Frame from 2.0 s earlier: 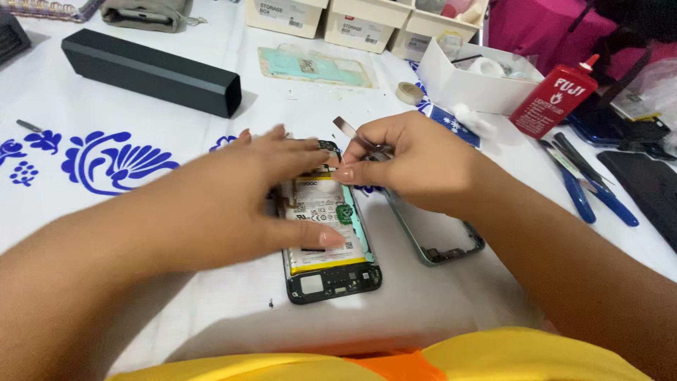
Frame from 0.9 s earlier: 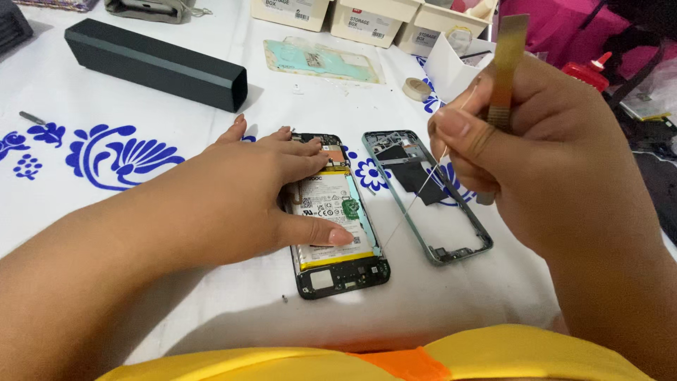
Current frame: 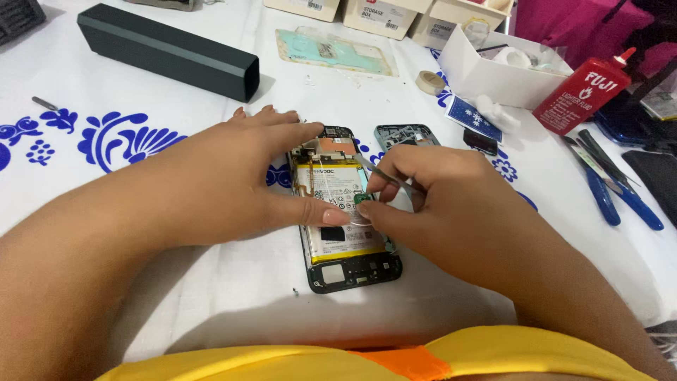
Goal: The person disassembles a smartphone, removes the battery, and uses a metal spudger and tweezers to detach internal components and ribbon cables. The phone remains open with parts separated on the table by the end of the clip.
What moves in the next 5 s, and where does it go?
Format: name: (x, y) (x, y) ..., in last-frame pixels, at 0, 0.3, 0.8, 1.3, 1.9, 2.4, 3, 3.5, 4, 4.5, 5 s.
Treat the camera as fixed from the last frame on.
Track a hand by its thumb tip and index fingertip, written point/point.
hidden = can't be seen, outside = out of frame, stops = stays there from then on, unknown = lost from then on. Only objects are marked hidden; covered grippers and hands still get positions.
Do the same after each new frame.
opened smartphone body: (342, 210) (341, 210) (341, 209) (341, 209) (350, 200) (356, 180) (347, 163) (369, 213) (372, 234) (374, 237) (375, 240)
silver battery with yellow edges: (336, 206) (336, 206) (336, 206) (336, 206) (347, 201) (374, 202) (368, 186) hidden hidden hidden hidden
flat metal spudger: (394, 182) (394, 183) (385, 183) (376, 190) (416, 135) (442, 128) (450, 236) (437, 171) (421, 145) (437, 145) (424, 154)
thin orange flex cable: (306, 180) (306, 180) (306, 180) (306, 180) (303, 178) (289, 245) stops
left hand: (334, 225)/(314, 131) (334, 232)/(318, 130) (332, 229)/(318, 131) (335, 230)/(315, 131) (336, 223)/(322, 113) (329, 132)/(334, 113) (334, 171)/(318, 139) (380, 128)/(404, 156) (392, 194)/(374, 117) (382, 199)/(362, 122) (374, 156)/(386, 119)
right hand: (372, 215)/(384, 200) (371, 218)/(380, 202) (356, 207)/(376, 193) (367, 202)/(387, 206) (403, 162)/(401, 181) (425, 145)/(426, 157) (431, 146)/(396, 190) (422, 145)/(427, 194) (410, 160)/(397, 188) (414, 160)/(410, 188) (397, 166)/(401, 205)

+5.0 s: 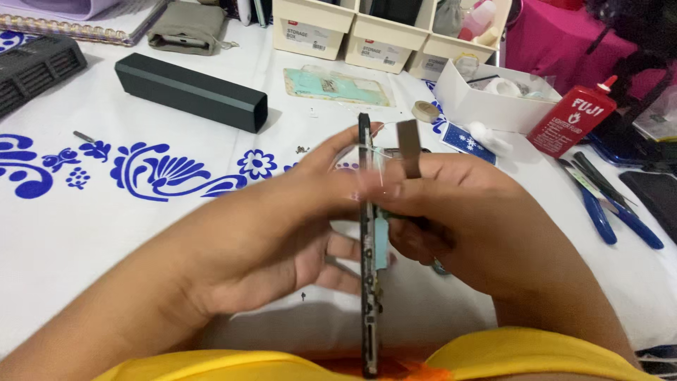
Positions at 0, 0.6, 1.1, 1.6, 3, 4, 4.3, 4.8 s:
opened smartphone body: (369, 243) (364, 263) (357, 255) (331, 226) (194, 175) (177, 188) (160, 188) (232, 203)
silver battery with yellow edges: hidden (383, 258) (374, 245) (388, 191) (393, 170) (357, 194) stops
flat metal spudger: (410, 167) (409, 181) (422, 181) (441, 203) hidden (362, 243) (333, 230) (426, 195)
thin orange flex cable: (295, 253) (295, 253) (295, 253) (295, 253) (295, 253) (295, 253) (291, 258) (389, 196)
left hand: (359, 166)/(378, 139) (348, 122)/(376, 153) (331, 126)/(377, 152) (268, 100)/(322, 108) (60, 67)/(124, 66) (29, 85)/(92, 92) (2, 90)/(64, 92) (116, 102)/(176, 88)
right hand: (387, 178)/(393, 213) (368, 201)/(382, 231) (364, 205)/(370, 227) (420, 159)/(420, 182) (408, 167)/(379, 208) (325, 281)/(321, 243) (316, 274)/(326, 262) (398, 211)/(411, 198)

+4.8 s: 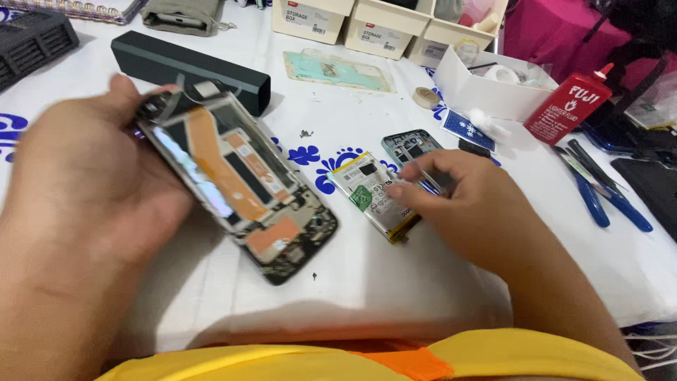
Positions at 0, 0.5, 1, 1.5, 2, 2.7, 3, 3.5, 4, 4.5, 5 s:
opened smartphone body: (235, 180) (245, 177) (286, 206) (330, 188) (324, 181) (311, 188) (312, 190) (313, 188) (308, 202) (322, 208) (316, 233)
silver battery with yellow edges: (374, 196) (395, 172) (389, 168) stops
flat metal spudger: (425, 178) (439, 169) (419, 182) (400, 194) (374, 198) (373, 196) (372, 197) (372, 196) (372, 197) (374, 222) (368, 227)
teal phone back frame: (421, 157) (436, 141) (441, 144) stops
thin orange flex cable: (389, 178) (391, 158) stops
left hand: (119, 73)/(181, 62) (151, 96)/(171, 94) (215, 173)/(209, 159) (344, 203)/(351, 178) (322, 210)/(326, 194) (317, 219)/(314, 194) (314, 219)/(310, 195) (303, 220)/(292, 208) (316, 234)/(306, 208) (339, 225)/(325, 189) (331, 287)/(307, 237)
right hand: (397, 192)/(409, 181) (394, 192)/(418, 143) (404, 190)/(401, 183) (380, 209)/(389, 198) (382, 212)/(382, 206) (381, 213)/(385, 211) (381, 214)/(386, 211) (380, 212)/(384, 210) (389, 211)/(383, 205) (400, 239)/(391, 229) (390, 238)/(382, 237)

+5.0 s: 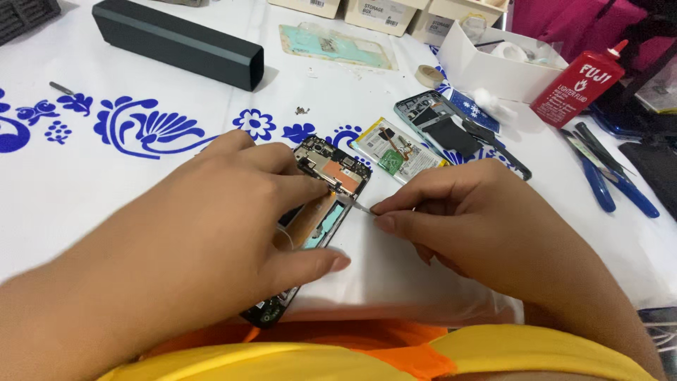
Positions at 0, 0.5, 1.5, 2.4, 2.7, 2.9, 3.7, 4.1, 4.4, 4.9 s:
opened smartphone body: (312, 217) (326, 211) (338, 210) (334, 205) (334, 205) (324, 202) (301, 212) (300, 216) (306, 214) (321, 213)
flat metal spudger: (368, 211) (371, 204) (384, 196) (374, 188) (445, 162) (436, 173) (381, 166) (374, 168) (405, 149) (392, 168)
left hand: (329, 274)/(302, 221) (347, 239)/(320, 199) (357, 234)/(327, 181) (349, 231)/(321, 176) (356, 227)/(327, 175) (341, 226)/(316, 175) (291, 258)/(309, 208) (293, 261)/(307, 211) (301, 257)/(311, 215) (333, 243)/(335, 204)
right hand: (391, 222)/(382, 221) (390, 216)/(380, 220) (401, 199)/(408, 205) (396, 199)/(405, 197) (429, 144)/(422, 152) (428, 147)/(419, 156) (392, 175)/(391, 171) (387, 177)/(385, 171) (376, 183)/(385, 165) (352, 218)/(371, 189)

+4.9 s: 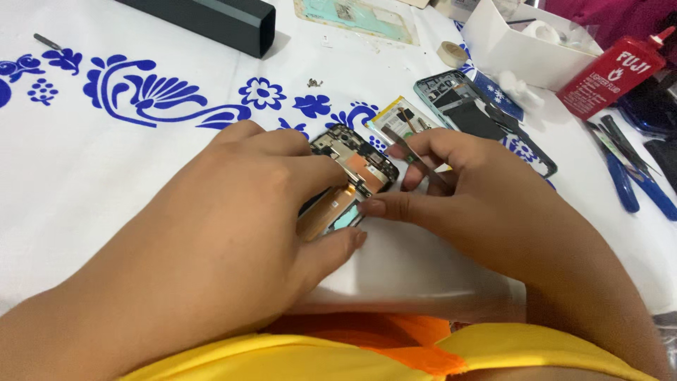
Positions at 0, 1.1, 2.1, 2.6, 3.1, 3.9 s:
opened smartphone body: (333, 201) (312, 226) (348, 229) (345, 227) (369, 222) (376, 221)
flat metal spudger: (415, 159) (380, 175) (398, 202) (416, 175) (364, 176) (378, 181)
left hand: (349, 238)/(354, 195) (318, 362)/(337, 170) (371, 357)/(360, 208) (369, 367)/(366, 204) (359, 373)/(353, 241) (325, 245)/(332, 81)
right hand: (368, 209)/(389, 180) (363, 189)/(342, 159) (382, 221)/(362, 191) (402, 193)/(376, 159) (395, 195)/(384, 195) (395, 202)/(384, 199)

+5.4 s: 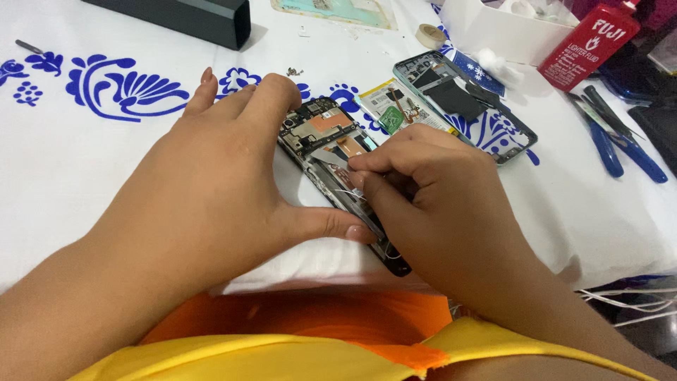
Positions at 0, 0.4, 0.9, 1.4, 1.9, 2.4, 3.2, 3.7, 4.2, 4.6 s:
opened smartphone body: (341, 178) (338, 178) (337, 178) (333, 169) (321, 154) (319, 154) (327, 155) (341, 150) (338, 151) (343, 156)
flat metal spudger: (341, 163) (341, 161) (341, 158) (341, 154) (328, 152) (328, 153) (329, 151) (463, 151) (462, 189) (462, 189)
left hand: (351, 238)/(290, 103) (351, 236)/(279, 104) (351, 219)/(280, 85) (297, 160)/(250, 62) (294, 151)/(283, 103) (292, 156)/(262, 100) (294, 164)/(268, 111) (277, 146)/(266, 63) (268, 147)/(252, 70) (284, 129)/(273, 64)
right hand: (363, 180)/(357, 171) (360, 178)/(354, 162) (361, 176)/(359, 167) (360, 173)/(362, 157) (349, 174)/(350, 163) (346, 172)/(349, 163) (345, 167)/(349, 162) (449, 146)/(444, 124) (477, 133)/(479, 114) (545, 106)/(538, 97)

